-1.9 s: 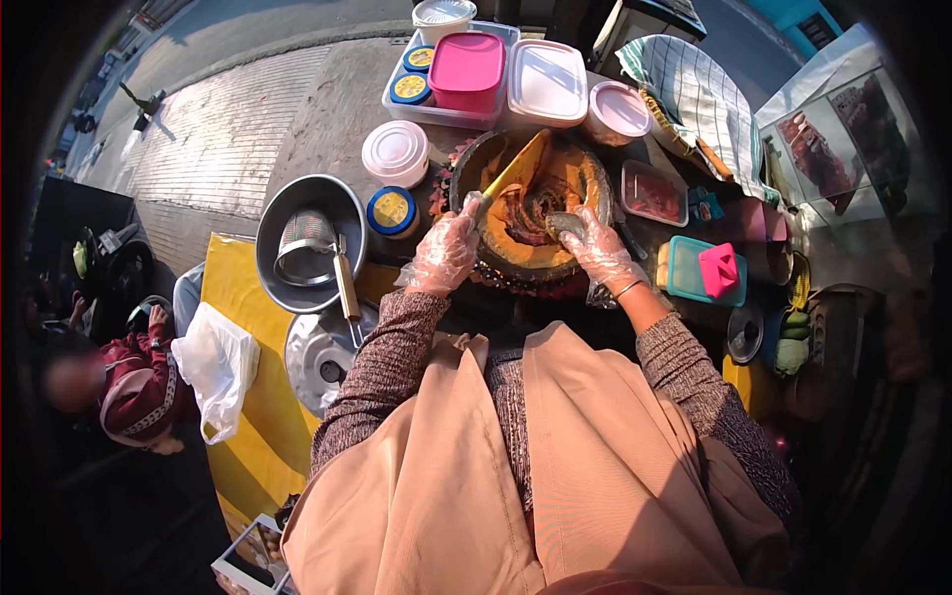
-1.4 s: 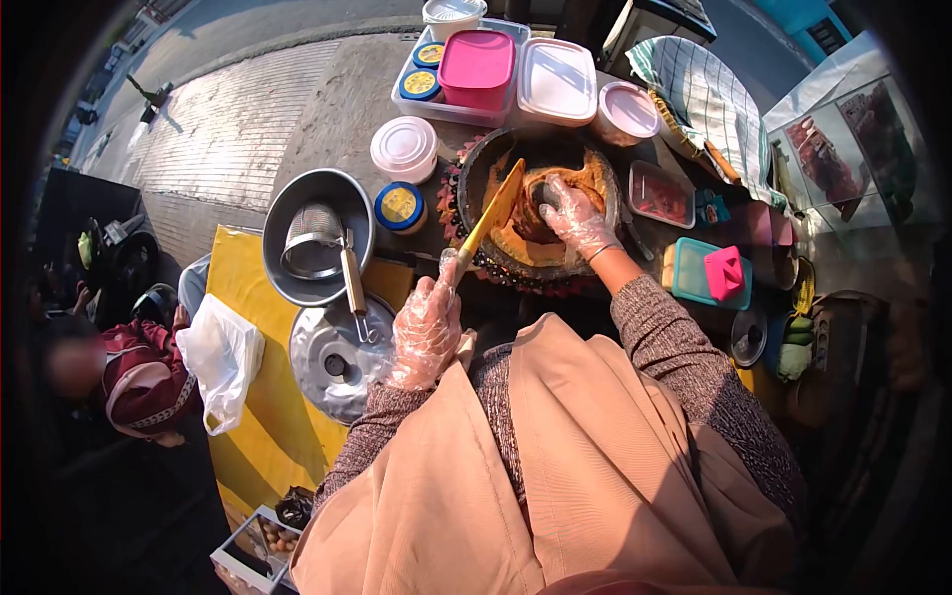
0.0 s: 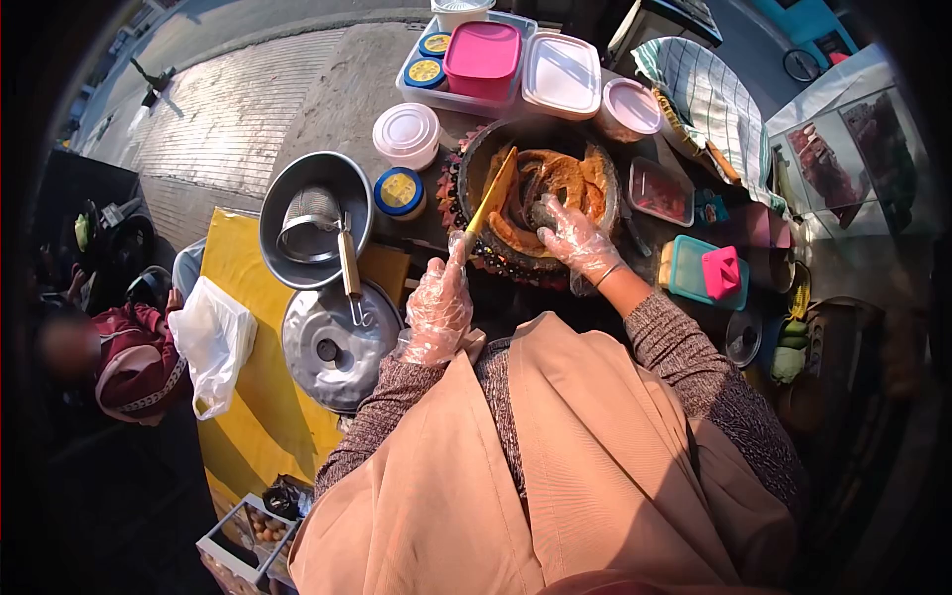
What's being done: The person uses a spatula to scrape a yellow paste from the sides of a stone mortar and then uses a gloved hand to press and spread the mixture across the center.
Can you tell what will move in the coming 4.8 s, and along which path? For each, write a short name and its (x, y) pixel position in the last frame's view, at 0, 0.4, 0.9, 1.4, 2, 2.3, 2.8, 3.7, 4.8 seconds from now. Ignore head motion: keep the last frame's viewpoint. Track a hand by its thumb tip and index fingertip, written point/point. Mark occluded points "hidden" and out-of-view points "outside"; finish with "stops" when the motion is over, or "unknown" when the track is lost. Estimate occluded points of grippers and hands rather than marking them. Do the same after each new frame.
yellow spatula: (483, 211) (486, 203) (503, 189) (475, 190) (473, 190) (476, 201) (485, 226) (489, 228) (464, 221)
dark stone pestle: (543, 214) (544, 193) (567, 202) (573, 180) (517, 149) (535, 186) (547, 166) (554, 203) (544, 231)
left hand: (456, 273)/(462, 235) (460, 264)/(465, 226) (474, 249)/(480, 208) (450, 270)/(453, 224) (452, 268)/(453, 220) (455, 270)/(457, 229) (460, 288)/(463, 245) (462, 288)/(467, 252) (442, 283)/(443, 246)
right hand: (549, 227)/(553, 194) (544, 206)/(551, 175) (565, 210)/(572, 181) (572, 191)/(581, 162) (519, 166)/(528, 136) (546, 198)/(545, 165) (550, 169)/(555, 142) (568, 215)/(567, 180) (550, 240)/(544, 209)

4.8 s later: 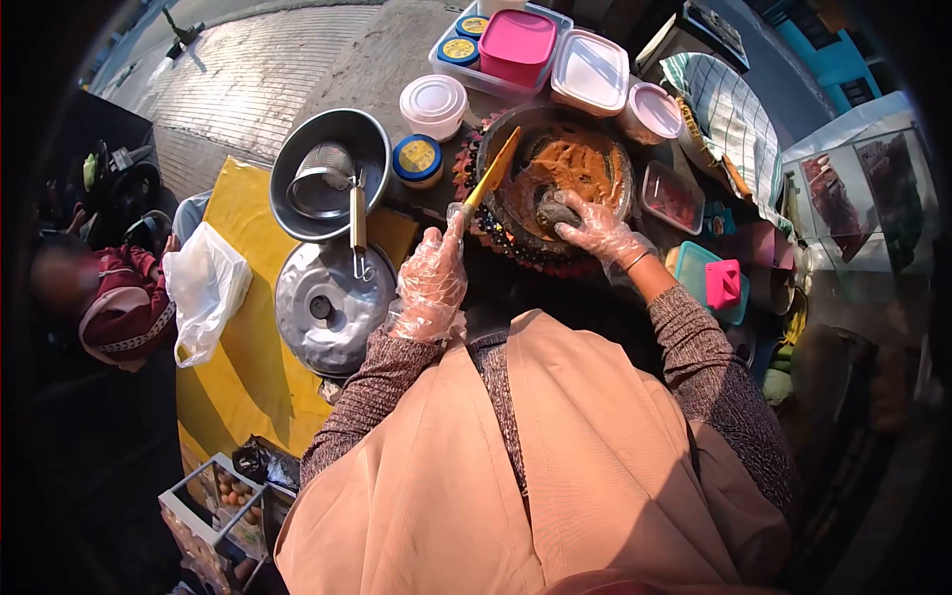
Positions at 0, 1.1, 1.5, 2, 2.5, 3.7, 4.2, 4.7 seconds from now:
yellow spatula: (482, 189) (484, 171) (490, 152) (502, 168) (518, 163) (496, 168) (509, 178) (504, 187)
dark stone pestle: (556, 214) (555, 138) (543, 132) (567, 167) (588, 188) (550, 174) (576, 146) (598, 149)
left hand: (451, 248)/(458, 209) (454, 240)/(461, 194) (455, 227)/(464, 175) (471, 223)/(480, 189) (484, 212)/(494, 172) (462, 234)/(471, 194) (473, 236)/(483, 201) (468, 241)/(479, 205)
right hand: (561, 223)/(559, 194) (554, 149)/(565, 123) (542, 139)/(555, 119) (567, 179)/(577, 155) (583, 198)/(594, 171) (549, 186)/(551, 159) (581, 156)/(582, 127) (603, 157)/(600, 130)

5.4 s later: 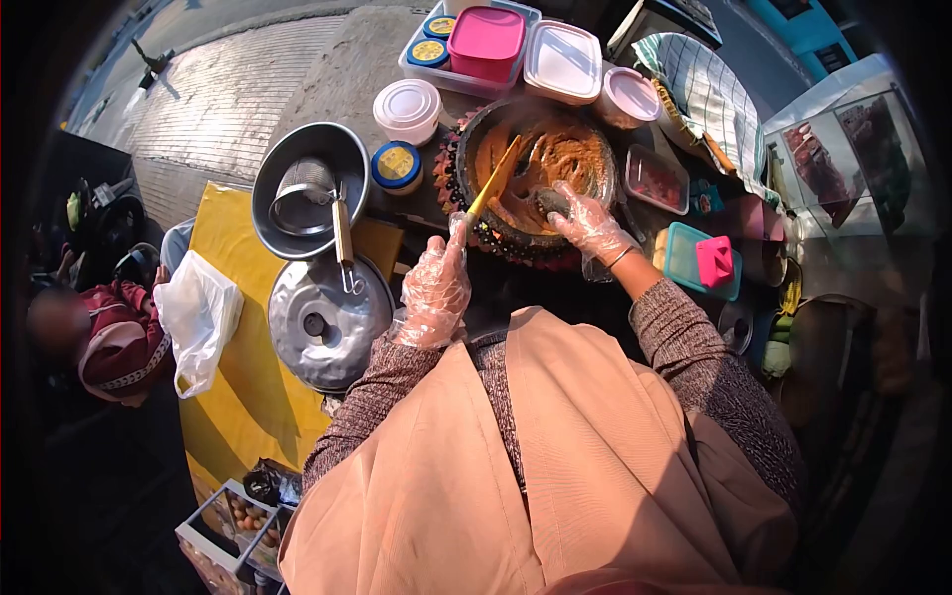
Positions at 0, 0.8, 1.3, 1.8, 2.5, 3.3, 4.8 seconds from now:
yellow spatula: (483, 196) (469, 189) (468, 169) (473, 156) (480, 170) (481, 175) (469, 173)
dark stone pestle: (552, 201) (526, 199) (507, 162) (524, 131) (573, 184) (578, 169) (529, 153)
left hand: (453, 254)/(462, 218) (439, 248)/(448, 210) (441, 230)/(449, 192) (445, 224)/(450, 183) (453, 224)/(462, 191) (451, 234)/(460, 196) (442, 243)/(446, 196)
right hand: (559, 214)/(563, 182) (526, 212)/(529, 178) (512, 177)/(514, 149) (523, 135)/(536, 117) (573, 195)/(581, 167) (574, 176)/(588, 152) (522, 169)/(527, 141)

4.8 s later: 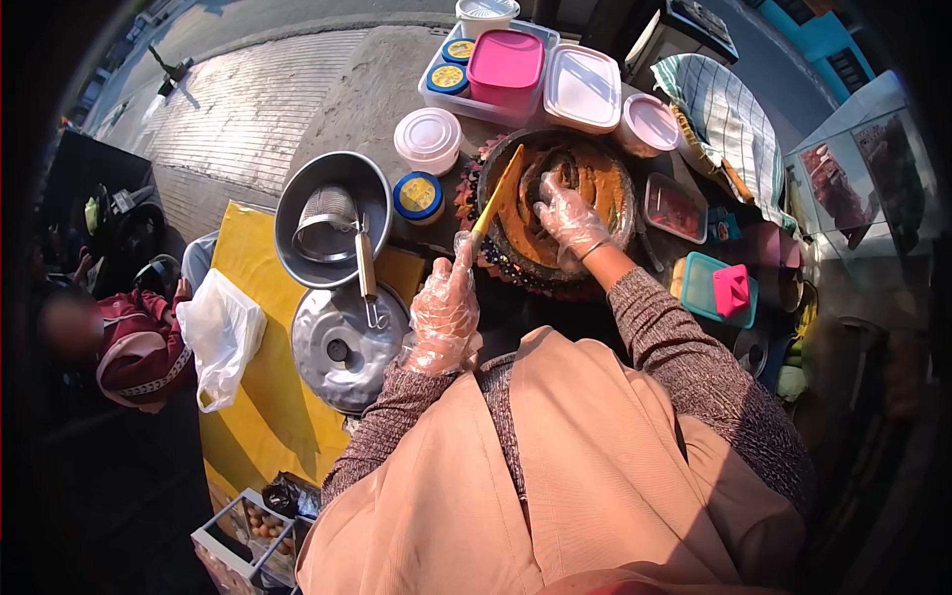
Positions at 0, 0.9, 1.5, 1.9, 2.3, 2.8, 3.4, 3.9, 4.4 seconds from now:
yellow spatula: (489, 210) (496, 214) (500, 217) (500, 216) (520, 210) (511, 227) stops
dark stone pestle: (549, 186) (547, 201) (585, 165) (571, 167) (595, 218) (599, 238) stops
wire mesh strainer with handle: (327, 226) (327, 226) (327, 226) (327, 226) (327, 226) (327, 226) (314, 198) (334, 214) (307, 193)
clump of white noodles: hidden hidden hidden hidden hidden hidden (297, 192) (322, 198) (291, 197)
left hand: (463, 280)/(467, 236) (468, 280)/(473, 239) (472, 280)/(479, 239) (473, 281)/(478, 238) (498, 276)/(494, 241) (494, 306)/(478, 273) (383, 365)/(369, 343) stops
right hand: (542, 203)/(547, 174) (544, 218)/(549, 187) (580, 178)/(591, 156) (571, 171)/(582, 147) (597, 236)/(610, 204) (463, 261)/(464, 242) (365, 253)/(373, 260) (386, 273)/(391, 267) (371, 274)/(377, 273)

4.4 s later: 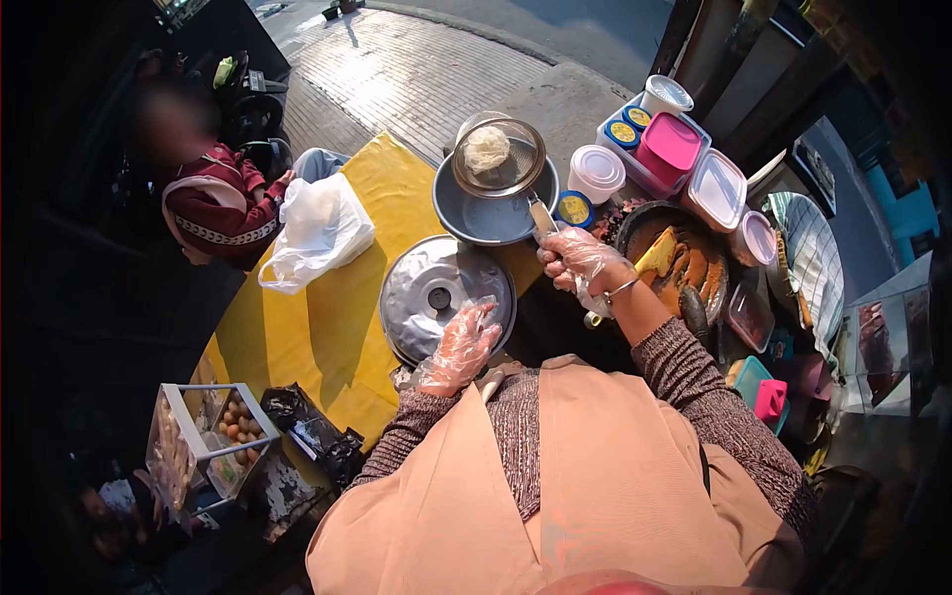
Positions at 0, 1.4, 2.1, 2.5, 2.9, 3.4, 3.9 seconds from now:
wire mesh strainer with handle: (497, 155) (499, 178) (679, 183) (716, 233) (727, 218) (642, 169) (478, 180)
clump of white noodles: (485, 149) (496, 177) (667, 172) (675, 227) (679, 275) stops
left hand: (496, 325)/(491, 300) (509, 333)/(506, 309) (567, 313)/(568, 286) (638, 307)/(640, 282) (612, 317)/(611, 292) (546, 279)/(514, 246) (474, 237)/(456, 224)
right hand: (538, 240)/(544, 241) (546, 240)/(551, 244) (689, 281)/(690, 280) (714, 326)/(742, 308) (726, 322)/(750, 302) (670, 264)/(671, 264) (487, 231)/(494, 234)

